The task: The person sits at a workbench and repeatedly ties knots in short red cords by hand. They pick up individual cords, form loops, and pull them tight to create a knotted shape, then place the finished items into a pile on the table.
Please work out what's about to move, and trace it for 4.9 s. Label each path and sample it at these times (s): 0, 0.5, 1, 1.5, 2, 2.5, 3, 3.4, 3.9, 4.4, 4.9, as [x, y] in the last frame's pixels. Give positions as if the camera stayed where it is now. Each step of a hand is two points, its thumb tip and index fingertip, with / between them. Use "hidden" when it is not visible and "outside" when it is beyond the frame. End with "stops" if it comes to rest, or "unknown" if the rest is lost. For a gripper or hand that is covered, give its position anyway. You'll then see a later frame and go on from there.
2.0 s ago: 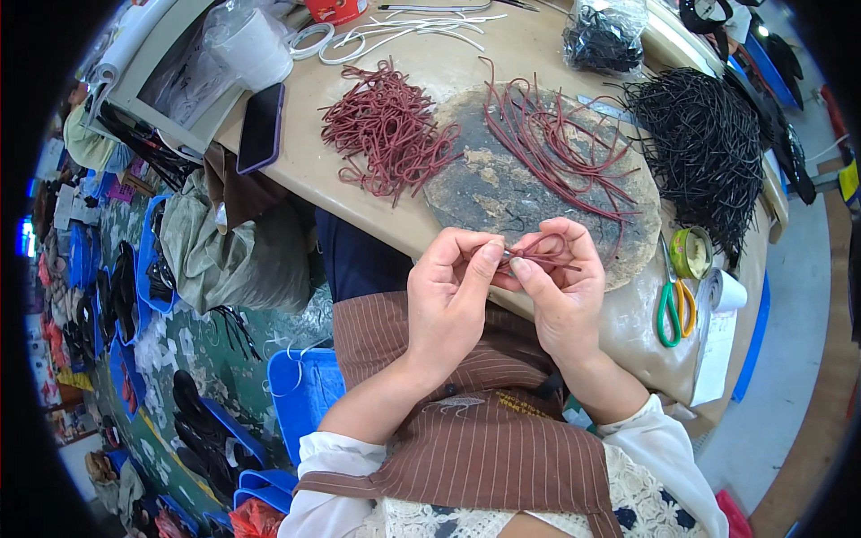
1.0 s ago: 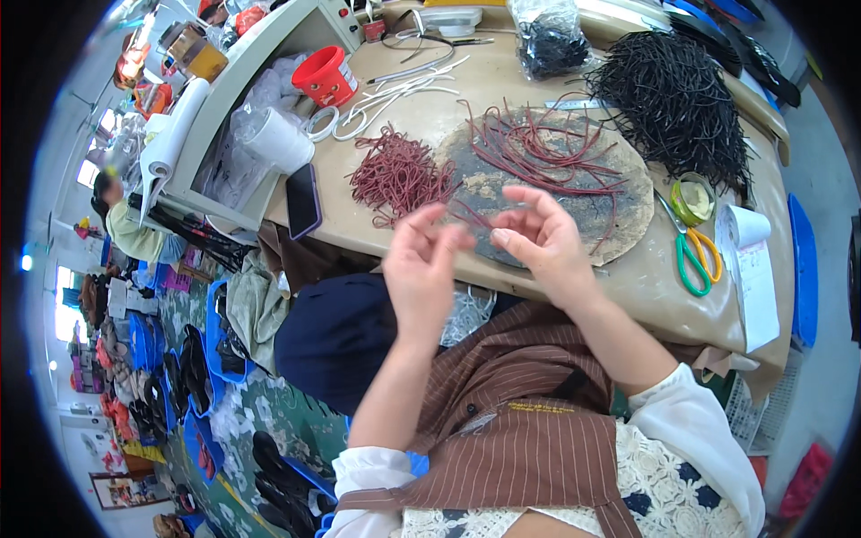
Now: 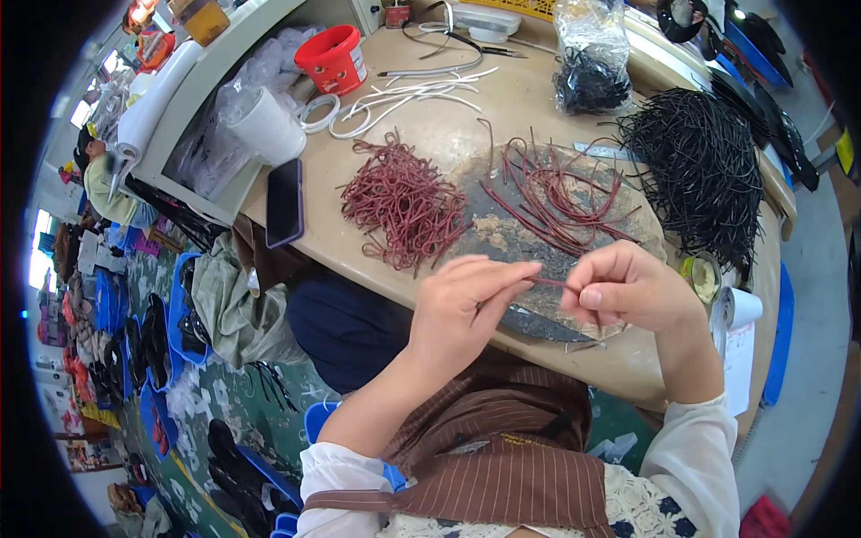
short red cord: [552, 282] [508, 290] [455, 346] [496, 308] [520, 353] [515, 333] [505, 328] [499, 330] [505, 330] [506, 329] [521, 358]
left hand: [521, 287]/[531, 267] [511, 306]/[525, 307] [447, 331]/[462, 317] [500, 327]/[513, 307] [516, 387]/[466, 290] [509, 353]/[512, 323] [486, 333]/[505, 329] [481, 334]/[504, 332] [483, 324]/[504, 316] [479, 317]/[490, 315] [467, 323]/[507, 357]
right hand: [583, 299]/[567, 302] [523, 286]/[519, 252] [532, 364]/[520, 341] [522, 317]/[519, 312] [537, 361]/[534, 350] [531, 377]/[528, 369] [508, 351]/[526, 346] [507, 353]/[528, 340] [512, 344]/[523, 324] [522, 339]/[518, 341] [541, 345]/[538, 344]

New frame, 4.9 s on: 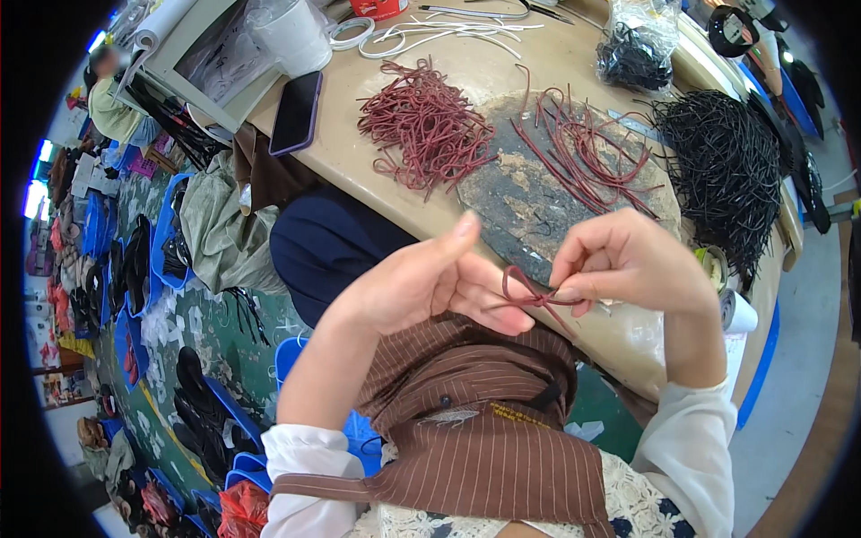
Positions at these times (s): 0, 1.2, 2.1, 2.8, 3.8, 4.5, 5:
short red cord: [540, 299] [561, 269] [555, 263] hidden hidden hidden hidden
short red cord: hidden hidden hidden [548, 175] [555, 226] [534, 256] [500, 219]
short red cord: hidden hidden hidden [558, 188] [570, 217] stops
left hand: [491, 244]/[525, 294] [553, 259]/[558, 269] [530, 274]/[549, 253] [523, 236]/[535, 217] [532, 244]/[540, 232] [532, 245]/[546, 246] [492, 209]/[498, 204]
right hand: [565, 286]/[561, 286] [589, 262]/[574, 250] [589, 253]/[573, 251] [560, 178]/[569, 174] [597, 231]/[569, 239] [549, 231]/[541, 223] [510, 282]/[500, 247]

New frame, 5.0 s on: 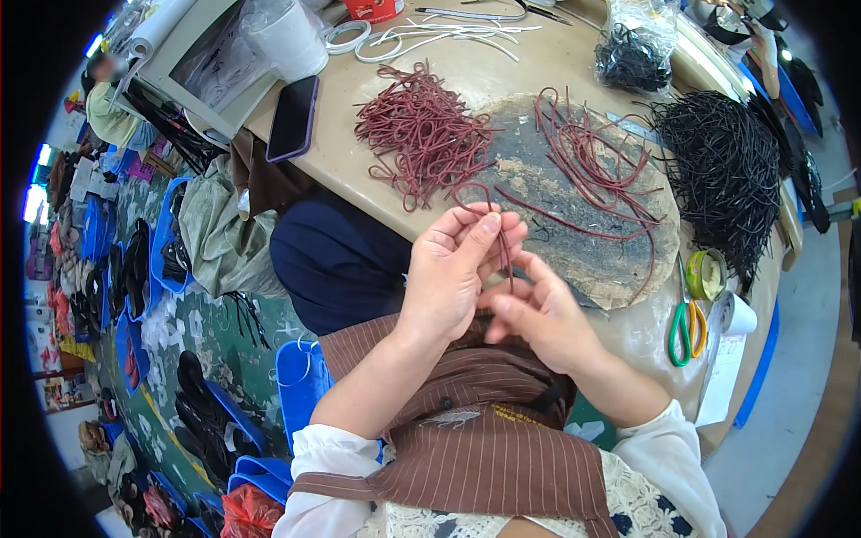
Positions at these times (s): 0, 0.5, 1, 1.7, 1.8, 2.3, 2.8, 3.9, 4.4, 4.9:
short red cord: [498, 226] [490, 246] [528, 263] [538, 285] [522, 275] [520, 263] [522, 269] [526, 263] [512, 268] [528, 315]
left hand: [489, 217]/[495, 211] [476, 227]/[491, 218] [522, 263]/[534, 261] [528, 308]/[475, 197] [510, 294]/[452, 195] [512, 277]/[517, 260] [503, 267]/[522, 268] [495, 249]/[500, 252] [480, 244]/[480, 246] [539, 299]/[540, 307]
right hand: [508, 289]/[498, 254] [546, 305]/[534, 287] [551, 264]/[546, 253] [542, 281]/[540, 272] [550, 304]/[547, 289] [523, 301]/[530, 294] [521, 291]/[542, 287] [539, 278]/[533, 275] [535, 283]/[518, 280] [557, 282]/[554, 276]

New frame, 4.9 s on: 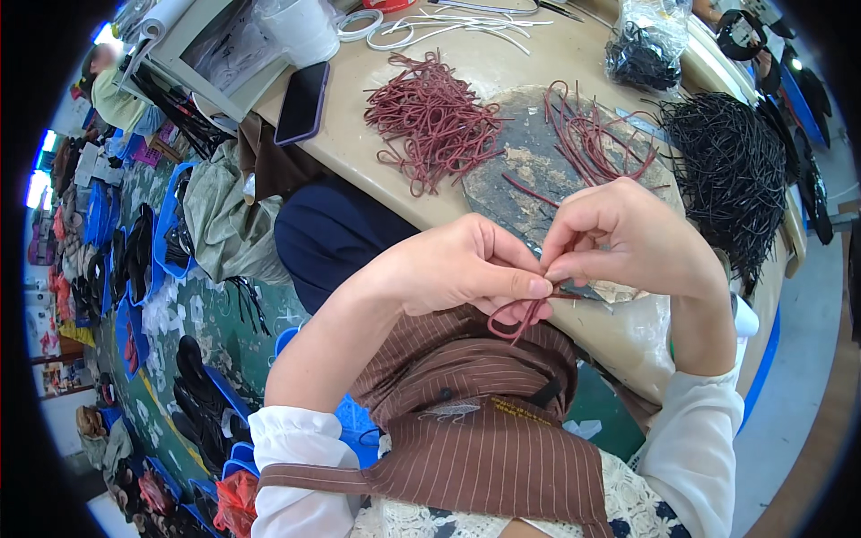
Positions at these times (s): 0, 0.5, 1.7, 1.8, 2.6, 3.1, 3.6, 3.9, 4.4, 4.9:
short red cord: [533, 301] [569, 256] [569, 273] [569, 274] [561, 282] [555, 263] hidden hidden hidden hidden
short red cord: [552, 204] [552, 204] [552, 204] [552, 204] [552, 204] [552, 204] [551, 215] [569, 237] [550, 197] [541, 215]
left hand: [545, 285]/[546, 294] [560, 250]/[566, 259] [559, 267]/[558, 277] [560, 270]/[559, 280] [556, 284]/[553, 290] [528, 267]/[546, 252] [518, 209]/[538, 187] [524, 229]/[540, 209] [531, 201]/[546, 197] [531, 207]/[542, 201]
right hand: [563, 268]/[560, 263] [587, 260]/[581, 246] [584, 279]/[579, 262] [586, 278]/[578, 268] [587, 277]/[572, 270] [592, 255]/[577, 243] [558, 214]/[566, 209] [591, 265]/[577, 259] [564, 187]/[556, 177] [545, 214]/[539, 178]

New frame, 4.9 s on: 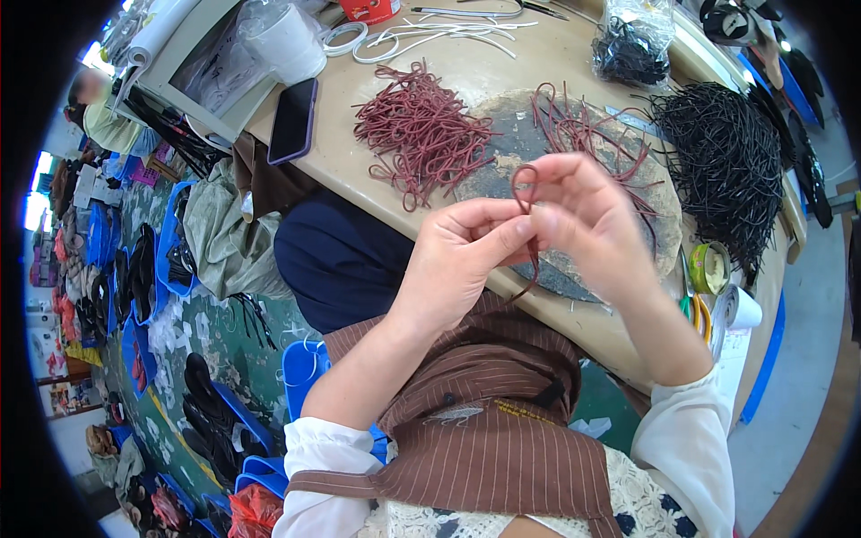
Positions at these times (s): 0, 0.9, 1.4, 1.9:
short red cord: [529, 226] [547, 249] [558, 310] [546, 271]
left hand: [520, 217]/[531, 209] [541, 268]/[539, 231] [538, 341]/[491, 205] [533, 293]/[540, 264]
right hand: [533, 224]/[526, 187] [572, 256]/[580, 245] [570, 302]/[568, 290] [558, 324]/[551, 308]

